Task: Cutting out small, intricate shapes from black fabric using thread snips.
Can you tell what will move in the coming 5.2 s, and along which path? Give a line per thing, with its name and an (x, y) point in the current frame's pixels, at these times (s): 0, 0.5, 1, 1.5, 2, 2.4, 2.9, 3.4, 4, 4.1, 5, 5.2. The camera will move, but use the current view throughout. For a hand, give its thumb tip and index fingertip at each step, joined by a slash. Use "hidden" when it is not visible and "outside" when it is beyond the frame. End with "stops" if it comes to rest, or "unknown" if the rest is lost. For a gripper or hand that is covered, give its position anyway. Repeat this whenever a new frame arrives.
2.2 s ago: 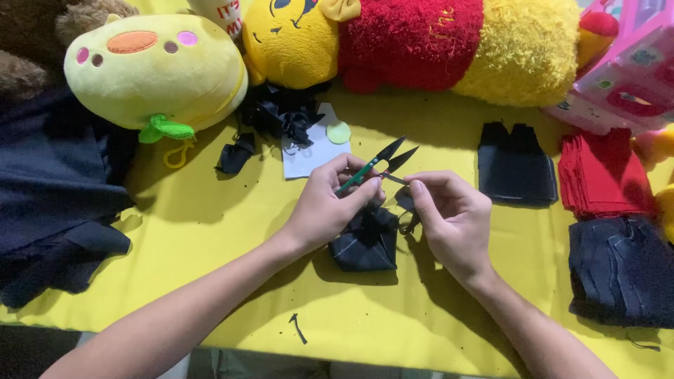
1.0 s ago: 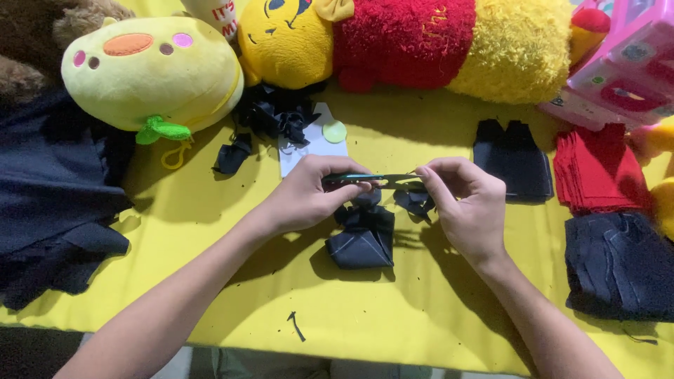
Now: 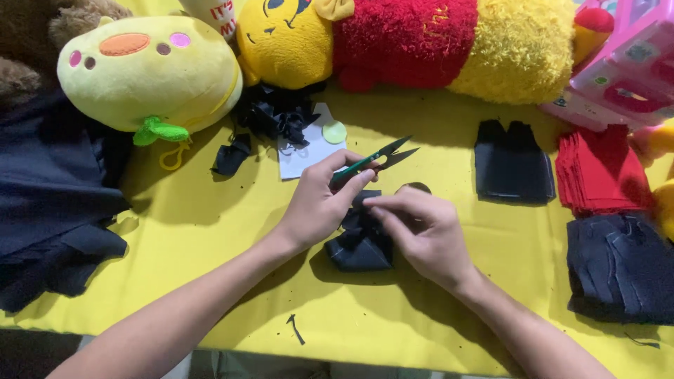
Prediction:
thread snips: (373, 161) (374, 166) (382, 179) (381, 179) (381, 180) (362, 142) (371, 154) (382, 173) (372, 170) (371, 169) (381, 180) (382, 181)
black fabric scrap with thin tail: (415, 189) (406, 198) (408, 199) (400, 206) (399, 206) (401, 198) (403, 187) (399, 198) hidden hidden hidden hidden
left hand: (371, 174)/(378, 163) (375, 180)/(379, 171) (382, 193)/(386, 181) (379, 189)/(385, 178) (379, 188)/(384, 180) (363, 155)/(366, 146) (376, 174)/(376, 153) (389, 192)/(389, 172) (380, 180)/(385, 167) (384, 182)/(388, 167) (389, 196)/(392, 162) (388, 198)/(391, 168)
right hand: (375, 209)/(366, 204) (412, 180)/(410, 169) (404, 180)/(409, 167) (397, 184)/(395, 180) (396, 187)/(391, 185) (382, 195)/(378, 186) (403, 187)/(401, 163) (398, 182)/(397, 175) (391, 190)/(383, 176) (393, 190)/(384, 175) (391, 195)/(385, 193) (395, 199)/(386, 188)

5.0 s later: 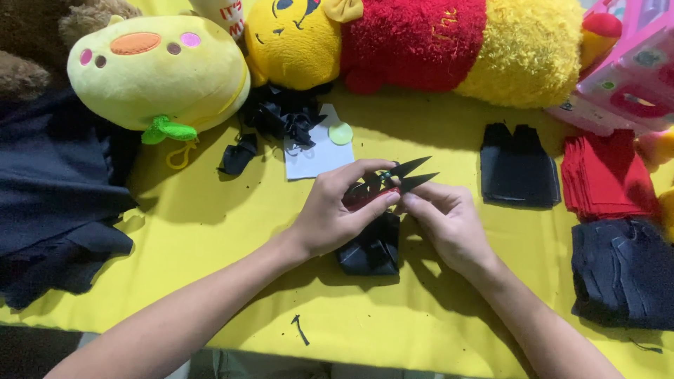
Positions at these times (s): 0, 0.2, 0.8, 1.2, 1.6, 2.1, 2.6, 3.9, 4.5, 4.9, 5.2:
thread snips: (386, 181) (387, 183) (390, 187) (393, 183) (384, 174) (378, 185) (383, 225) (382, 175) (379, 179) (384, 184) (394, 189)
small black fabric strip: hidden hidden hidden hidden hidden (393, 188) (395, 213) (377, 167) (382, 170) (390, 179) (399, 184)
left hand: (395, 198)/(397, 163) (394, 199)/(396, 170) (395, 204)/(398, 174) (395, 199)/(401, 176) (388, 184)/(393, 173) (376, 185)/(382, 176) (386, 211)/(392, 209) (370, 155)/(373, 159) (372, 167)/(374, 163) (379, 182)/(381, 175) (392, 196)/(395, 188)
right hand: (396, 196)/(389, 195) (399, 200)/(390, 190) (406, 203)/(396, 189) (411, 192)/(400, 185) (395, 196)/(391, 180) (400, 199)/(401, 190) (407, 195)/(403, 188) (399, 201)/(390, 189) (392, 203)/(387, 189) (397, 195)/(394, 185) (402, 193)/(399, 180)

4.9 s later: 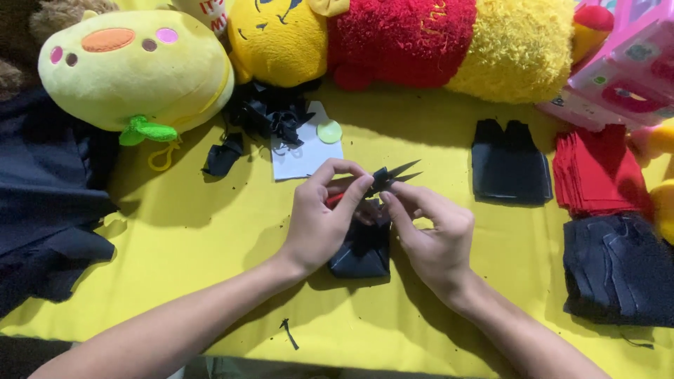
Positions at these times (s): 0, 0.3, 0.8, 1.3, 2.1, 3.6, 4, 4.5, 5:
thread snips: (374, 184) (384, 189) (379, 183) (387, 189) (354, 160) (373, 172) (375, 178) (379, 195) (384, 196)
black fabric scrap with thin tail: hidden hidden hidden hidden (355, 208) (409, 180) (414, 176) (412, 175) (429, 164)
small black fabric strip: (380, 179) (389, 184) (384, 176) (392, 183) (365, 155) (382, 168) (386, 174) (391, 195) (395, 196)
left hand: (369, 182)/(371, 174) (381, 197)/(385, 188) (377, 190)/(380, 181) (389, 198)/(391, 189) (359, 163)/(358, 151) (373, 176)/(375, 167) (378, 181)/(383, 164) (385, 196)/(393, 186) (387, 204)/(395, 189)
right hand: (388, 196)/(384, 185) (392, 193)/(389, 180) (389, 188)/(388, 176) (389, 189)/(391, 177) (399, 195)/(402, 194) (424, 186)/(412, 191) (431, 185)/(417, 189) (431, 181)/(418, 181) (448, 172)/(433, 168)

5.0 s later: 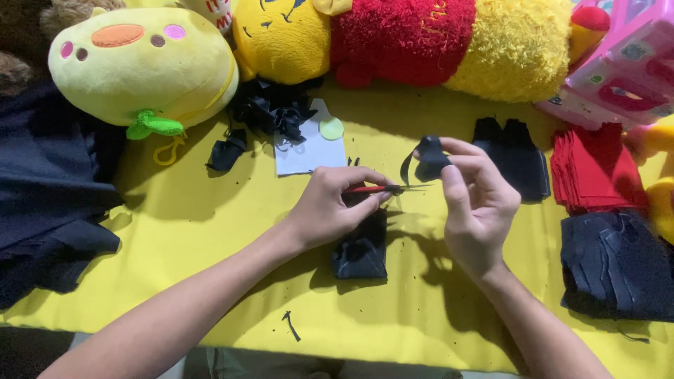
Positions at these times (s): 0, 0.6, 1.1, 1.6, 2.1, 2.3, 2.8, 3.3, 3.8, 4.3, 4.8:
thread snips: (384, 189) (379, 175) (376, 171) (375, 170) (375, 170) (375, 168) (375, 167) (376, 170) (380, 177) stops
black fabric scrap with thin tail: (429, 158) (400, 145) stops
small black fabric strip: (395, 189) (390, 178) (383, 174) (383, 172) (383, 173) (386, 174) (378, 174) (380, 172) (385, 178) stops
left hand: (387, 197)/(395, 183) (378, 183)/(385, 170) (377, 181)/(383, 166) (374, 179)/(382, 164) (375, 179)/(384, 165) (369, 176)/(381, 161) (367, 174)/(377, 158) (377, 176)/(387, 163) (383, 186)/(390, 175) (384, 187)/(391, 175) (380, 184)/(391, 170)
right hand: (447, 165)/(433, 162) (415, 170)/(422, 144) (401, 180)/(398, 180) (404, 180)/(398, 180) (400, 181)/(397, 183) (405, 181)/(402, 177) (389, 195)/(386, 192) (391, 195)/(394, 183) (391, 191)/(394, 180) (391, 188)/(395, 185) (393, 189)/(394, 186)

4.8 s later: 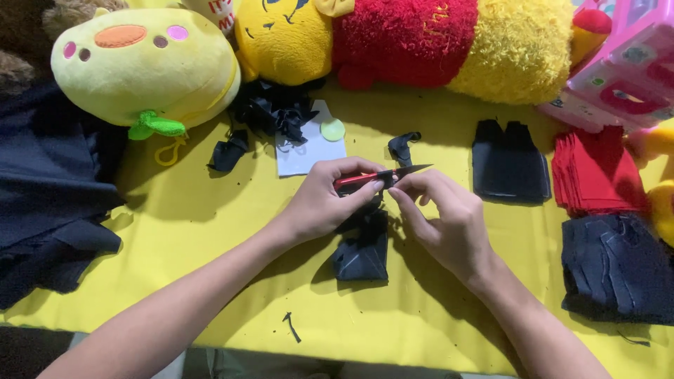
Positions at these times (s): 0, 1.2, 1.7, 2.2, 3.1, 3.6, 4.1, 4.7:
thread snips: (380, 177) (381, 184) (378, 190) (380, 205) (382, 203) (375, 180) (369, 168) (310, 103)
small black fabric strip: (388, 179) (389, 182) (385, 190) (393, 207) (399, 196) (388, 171) (377, 158) (319, 99)
left hand: (381, 186)/(392, 171) (379, 189)/(388, 178) (379, 197)/(386, 188) (381, 214)/(396, 200) (384, 204)/(397, 188) (372, 186)/(377, 164) (367, 171)/(369, 151) (308, 106)/(301, 97)
right hand: (394, 191)/(396, 188) (395, 188)/(396, 186) (395, 187)/(396, 184) (396, 208)/(394, 187) (421, 173)/(387, 195) (411, 171)/(411, 159) (405, 182)/(398, 178) (359, 158)/(363, 147)

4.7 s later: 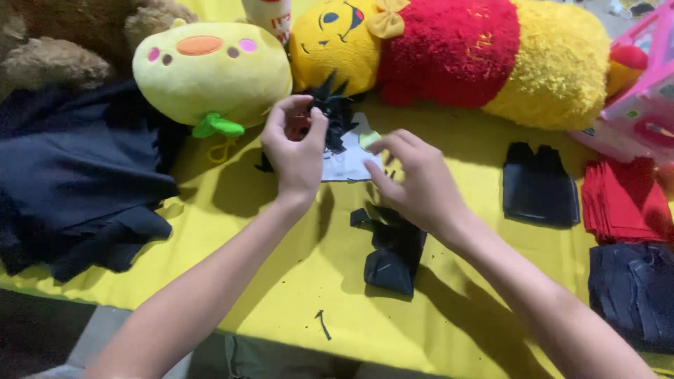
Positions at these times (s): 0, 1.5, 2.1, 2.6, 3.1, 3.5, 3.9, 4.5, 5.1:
thread snips: (319, 107) (370, 177) (373, 179) (368, 176) (372, 185) (375, 178) (379, 184) (389, 210) (370, 204)
small black fabric strip: (329, 103) (385, 172) (387, 173) (382, 170) (389, 176) (386, 174) (385, 185) (393, 205) (386, 200)
left hand: (317, 110)/(311, 101) (374, 180)/(377, 167) (377, 186)/(380, 169) (370, 178)/(375, 164) (377, 185)/(381, 171) (368, 179)/(373, 162) (373, 185)/(378, 167) (380, 209)/(390, 194) (377, 210)/(388, 196)
right hand: (366, 162)/(370, 151) (387, 191)/(389, 182) (390, 183)/(401, 178) (383, 191)/(381, 178) (388, 191)/(387, 184) (455, 165)/(444, 153) (389, 198)/(386, 190) (397, 191)/(391, 190) (395, 200)/(391, 189)

